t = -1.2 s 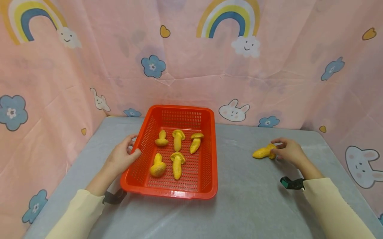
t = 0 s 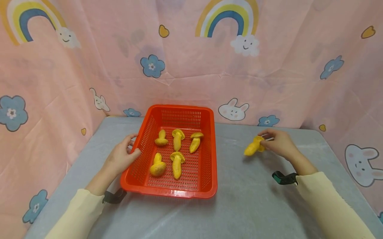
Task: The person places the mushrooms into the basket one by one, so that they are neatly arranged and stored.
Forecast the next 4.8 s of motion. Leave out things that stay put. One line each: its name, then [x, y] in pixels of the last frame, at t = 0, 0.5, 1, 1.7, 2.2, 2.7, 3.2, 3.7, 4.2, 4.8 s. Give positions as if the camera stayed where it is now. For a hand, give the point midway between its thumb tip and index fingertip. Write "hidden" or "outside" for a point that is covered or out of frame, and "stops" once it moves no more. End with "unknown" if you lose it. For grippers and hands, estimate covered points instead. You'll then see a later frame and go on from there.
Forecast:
yellow mushroom: [255, 146] [241, 142] [227, 141] [206, 151] [199, 158] [196, 162] [195, 166] [194, 168] stops
right hand: [263, 138] [250, 134] [236, 132] [210, 139] [202, 147] [198, 151] [196, 155] [196, 157] stops

